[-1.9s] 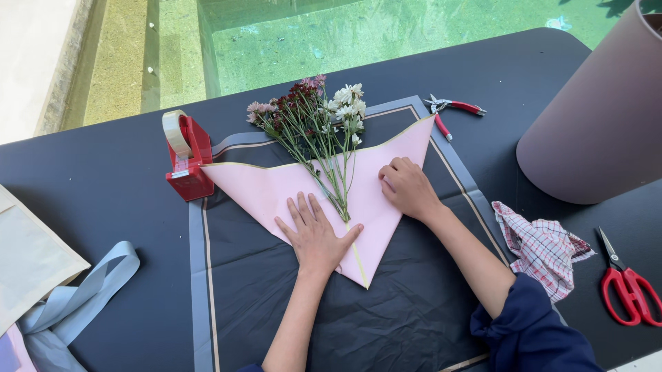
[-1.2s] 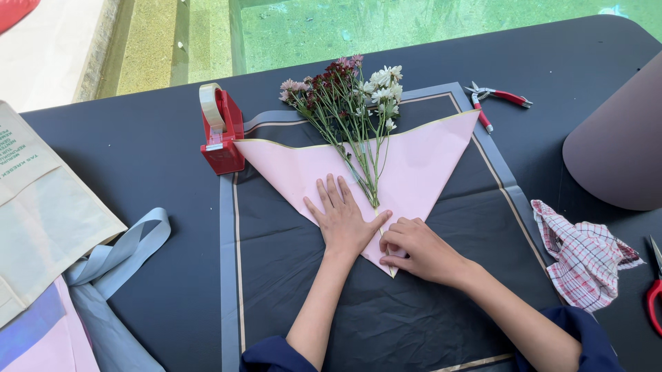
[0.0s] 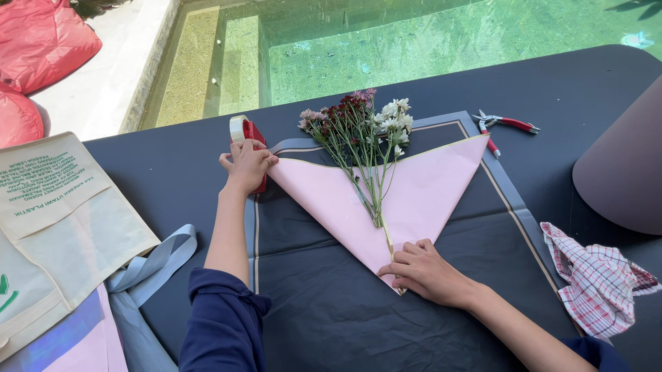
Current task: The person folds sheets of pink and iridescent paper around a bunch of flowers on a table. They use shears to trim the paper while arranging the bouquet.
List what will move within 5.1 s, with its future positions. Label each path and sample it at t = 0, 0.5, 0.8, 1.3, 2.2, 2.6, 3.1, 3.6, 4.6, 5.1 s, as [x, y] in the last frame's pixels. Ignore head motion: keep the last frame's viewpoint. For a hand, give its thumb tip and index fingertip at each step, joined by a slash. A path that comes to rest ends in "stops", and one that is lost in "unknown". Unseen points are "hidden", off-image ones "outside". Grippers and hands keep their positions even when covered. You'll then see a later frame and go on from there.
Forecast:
left hand: [273, 155]/[276, 164] [384, 258]/[379, 237] [394, 264]/[388, 234] [398, 265]/[388, 239] [393, 254]/[372, 223] [382, 237]/[367, 212] [376, 225]/[368, 211] [374, 217]/[371, 212] [371, 203]/[361, 196] [367, 203]/[361, 193]
right hand: [393, 279]/[381, 277] [389, 281]/[390, 278] [386, 246]/[385, 241] [369, 223]/[380, 226] [380, 228]/[391, 233] stops

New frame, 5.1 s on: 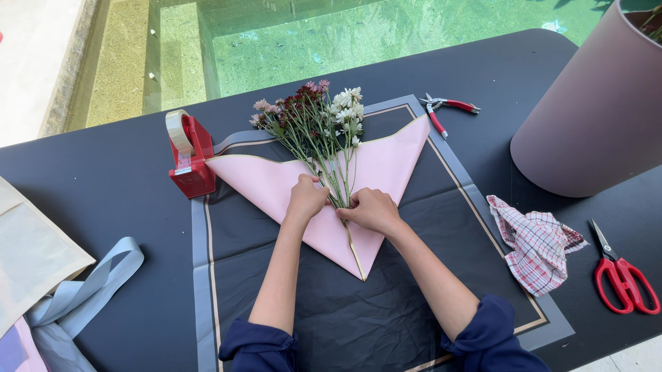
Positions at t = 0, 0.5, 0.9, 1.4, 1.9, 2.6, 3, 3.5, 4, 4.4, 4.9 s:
left hand: [325, 193]/[318, 184] [322, 194]/[315, 183] [320, 190]/[319, 184] [328, 189]/[325, 188] [395, 249]/[375, 211] [390, 248]/[374, 213] [389, 244]/[374, 213] [359, 244]/[320, 214] [361, 245]/[317, 217] [353, 240]/[316, 217] [347, 239]/[317, 214]
right hand: [340, 214]/[351, 219] [340, 215]/[351, 220] [338, 214]/[352, 220] [342, 194]/[354, 210] [420, 118]/[417, 126] [425, 116]/[428, 110] [426, 120]/[432, 114] [382, 148]/[385, 140] [333, 213]/[342, 190] [333, 216]/[342, 192] [336, 214]/[344, 199]

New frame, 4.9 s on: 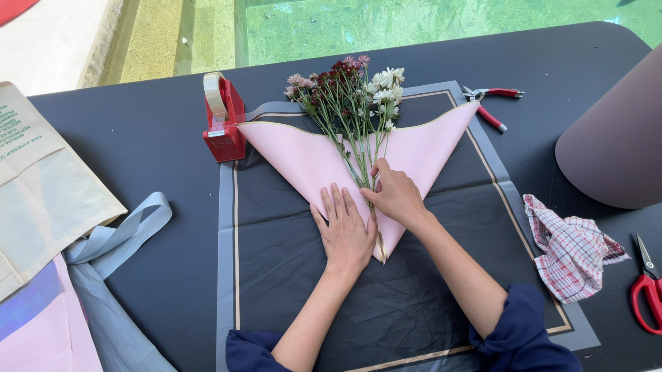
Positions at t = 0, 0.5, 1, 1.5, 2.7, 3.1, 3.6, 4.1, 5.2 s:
folded pink wrapping paper with gold edge: [364, 178] [223, 186] stops
bunch of white, pink and maroon flowers: [350, 114] [211, 167] [211, 167] [211, 167] [211, 167] [211, 167] [211, 167] [211, 167] hidden
flat pink wrapping sheet with gold stripe: [50, 331] [50, 331] [50, 331] [50, 331] [108, 317] [88, 285] [87, 320] outside [37, 329]
left hand: [373, 220]/[345, 191] [315, 244]/[276, 224] [281, 256]/[268, 233] [92, 350]/[54, 343] outside outside outside outside outside
right hand: [365, 193]/[374, 179] [432, 202]/[453, 179] [408, 211]/[401, 200] [259, 295]/[252, 299] [100, 284]/[103, 274] [56, 264]/[66, 252] [82, 278]/[87, 276] [110, 262]/[100, 268] outside

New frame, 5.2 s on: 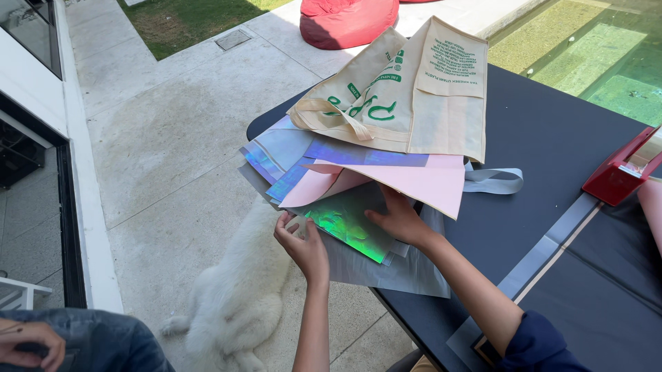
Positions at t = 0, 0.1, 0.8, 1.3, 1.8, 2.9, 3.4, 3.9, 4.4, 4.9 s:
iridescent blue-green wrapping sheet: [339, 227] [348, 229] [332, 220] [336, 201] [321, 204] [307, 241] [287, 261] [367, 300] [405, 269] [447, 247]
flat pink wrapping sheet with gold stripe: [383, 181] [380, 179] [386, 193] [399, 177] [393, 187] [376, 209] [378, 208] [371, 213] stops
left hand: [311, 221]/[288, 214] [317, 223]/[293, 222] [332, 217]/[331, 214] [321, 217]/[312, 211] [318, 205]/[319, 205] [288, 225]/[275, 210] [233, 261]/[234, 254] [371, 288]/[369, 258] [335, 250]/[344, 241] [367, 230]/[312, 221]
right hand: [363, 211]/[374, 171] [362, 219]/[369, 185] [343, 209]/[346, 203] [366, 182]/[360, 190] [358, 206]/[347, 209] [334, 250]/[322, 204] [331, 235]/[321, 215] [328, 232]/[324, 219] [425, 212]/[396, 166] [564, 192]/[555, 167]

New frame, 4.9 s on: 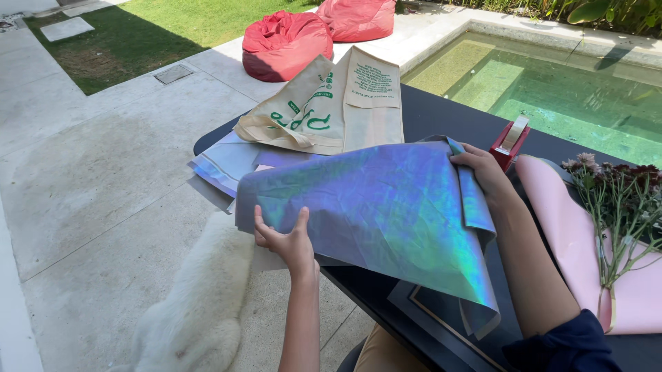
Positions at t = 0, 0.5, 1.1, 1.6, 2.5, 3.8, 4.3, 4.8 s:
folded pink wrapping paper with gold edge: [600, 258] [600, 258] [600, 258] [600, 258] [600, 258] outside outside outside
iridescent blue-green wrapping sheet: [372, 212] [415, 205] [437, 213] [461, 211] [426, 217] [429, 220] stops
left hand: [307, 207]/[259, 207] [388, 252]/[415, 207] [438, 265]/[436, 239] [467, 233]/[459, 231] [458, 260]/[474, 255] [628, 282]/[622, 273] [611, 279]/[617, 281] [605, 291]/[620, 281]
right hand: [451, 161]/[445, 145] [486, 189]/[485, 175] [511, 217]/[527, 197] [483, 303]/[498, 233] [595, 251]/[605, 236] [627, 302]/[620, 286] [614, 300]/[624, 286] [618, 297]/[628, 285]

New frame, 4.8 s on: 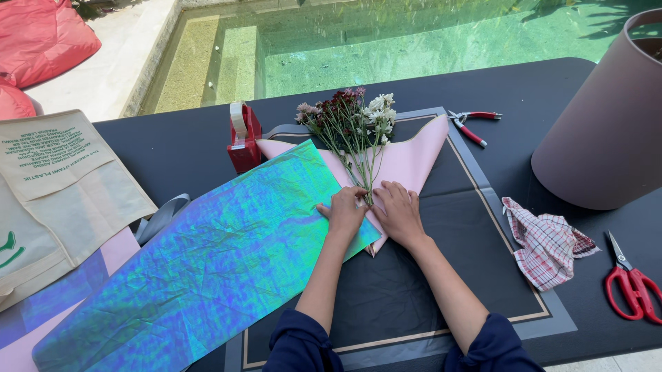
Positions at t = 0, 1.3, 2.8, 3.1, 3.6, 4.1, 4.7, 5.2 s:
folded pink wrapping paper with gold edge: [387, 178] [386, 177] [342, 185] stops
iridescent blue-green wrapping sheet: [217, 263] [215, 262] [248, 259] [320, 246] [344, 238] [353, 233] [360, 238] [360, 233]
left hand: [365, 208]/[368, 193] [362, 205]/[365, 190] [281, 302]/[285, 285] [344, 302]/[343, 283] [335, 299]/[342, 290] [325, 285]/[335, 267] [336, 295]/[336, 255] [324, 315]/[363, 279]
right hand: [373, 207]/[374, 192] [385, 199]/[384, 191] [389, 185]/[386, 172] [476, 201]/[490, 181] [486, 241]/[490, 216] [412, 268]/[405, 270] [405, 259]/[419, 270] [420, 162]/[416, 162]

